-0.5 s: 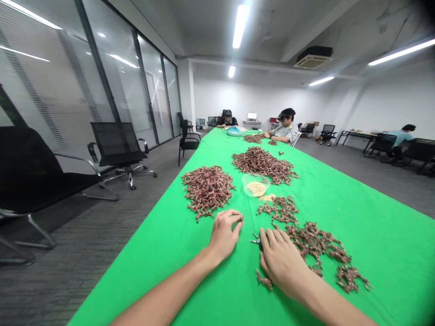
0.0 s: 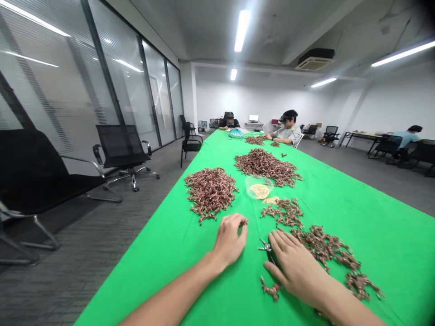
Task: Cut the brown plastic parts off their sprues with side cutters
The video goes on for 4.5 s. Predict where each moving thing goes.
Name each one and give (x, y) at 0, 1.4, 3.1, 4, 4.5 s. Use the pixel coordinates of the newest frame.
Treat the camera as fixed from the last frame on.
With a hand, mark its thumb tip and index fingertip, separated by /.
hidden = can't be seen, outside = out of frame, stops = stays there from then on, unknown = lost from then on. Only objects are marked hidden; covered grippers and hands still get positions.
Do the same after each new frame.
black-handled side cutters: (269, 249) (259, 245) hidden (258, 235) (261, 232)
brown plastic animal part: (244, 222) (247, 240) (246, 245) (247, 233) (248, 231)
left hand: (246, 226)/(249, 227) (254, 252)/(252, 241) (251, 254)/(249, 246) (251, 238)/(247, 234) (255, 235)/(253, 231)
right hand: (266, 262)/(268, 236) (271, 271)/(258, 225) unknown

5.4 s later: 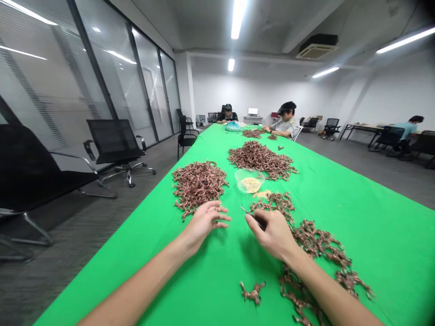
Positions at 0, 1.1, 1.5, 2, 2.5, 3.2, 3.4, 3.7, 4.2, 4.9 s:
black-handled side cutters: (253, 216) (245, 223) (243, 224) (244, 220) (253, 219) (252, 225) (253, 224) (253, 225) (252, 225) (250, 221)
left hand: (223, 213)/(222, 204) (242, 226)/(233, 208) (242, 226)/(233, 209) (242, 230)/(237, 210) (238, 222)/(235, 211) (233, 220)/(239, 224) (233, 221)/(238, 226) (233, 222)/(239, 230) (243, 234)/(241, 225) (241, 226)/(236, 216)
right hand: (245, 217)/(260, 231) (243, 226)/(252, 242) (242, 227)/(251, 242) (244, 223)/(253, 243) (249, 219)/(252, 224) (247, 225)/(252, 218) (247, 224)/(252, 217) (247, 225)/(253, 220) (247, 224)/(255, 226) (247, 222)/(251, 217)

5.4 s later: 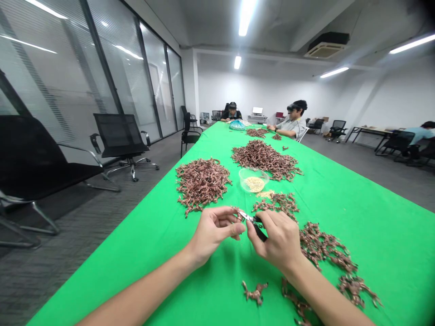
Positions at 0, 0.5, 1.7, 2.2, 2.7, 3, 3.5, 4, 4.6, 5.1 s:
black-handled side cutters: (254, 222) (269, 218) (262, 211) (269, 211) (275, 198) (277, 197) (265, 212) (260, 221) (258, 227) (254, 226)
brown plastic animal part: (237, 216) (234, 216) (194, 194) hidden hidden hidden hidden hidden hidden hidden
brown plastic animal part: (255, 293) (255, 293) (255, 293) (255, 293) (261, 289) (251, 242) (241, 214) (241, 219) (240, 224) (243, 237)
left hand: (247, 228)/(243, 215) (243, 220)/(242, 215) (197, 193)/(198, 187) (227, 212)/(227, 202) (259, 309)/(264, 281) (249, 246)/(250, 245) (242, 222)/(239, 220) (241, 217)/(241, 218) (240, 214)/(240, 214) (240, 213)/(240, 224)
right hand: (249, 223)/(255, 224) (260, 214)/(260, 218) (258, 213)/(259, 220) (261, 210)/(266, 223) (272, 200)/(279, 218) (275, 198)/(284, 216) (261, 213)/(265, 223) (255, 222)/(264, 232) (250, 227)/(259, 237) (247, 226)/(258, 236)

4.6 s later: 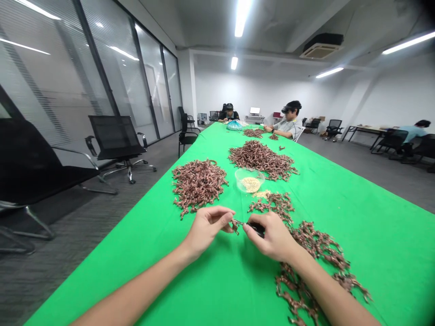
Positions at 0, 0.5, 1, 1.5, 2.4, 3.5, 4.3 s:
black-handled side cutters: (253, 227) (249, 227) (262, 213) (262, 213) (251, 222) (251, 224) (251, 227)
brown plastic animal part: (235, 225) (238, 238) (247, 242) (234, 235) (229, 220) (230, 224) (231, 226)
left hand: (234, 215)/(235, 215) (234, 214)/(235, 225) (249, 258)/(251, 231) (237, 238)/(240, 232) (231, 213)/(236, 211) (234, 217)/(240, 219) (235, 221)/(241, 222)
right hand: (244, 228)/(254, 238) (242, 227)/(252, 236) (253, 211)/(260, 224) (254, 210)/(259, 223) (248, 225)/(249, 218) (248, 225)/(249, 217) (245, 228)/(251, 236)

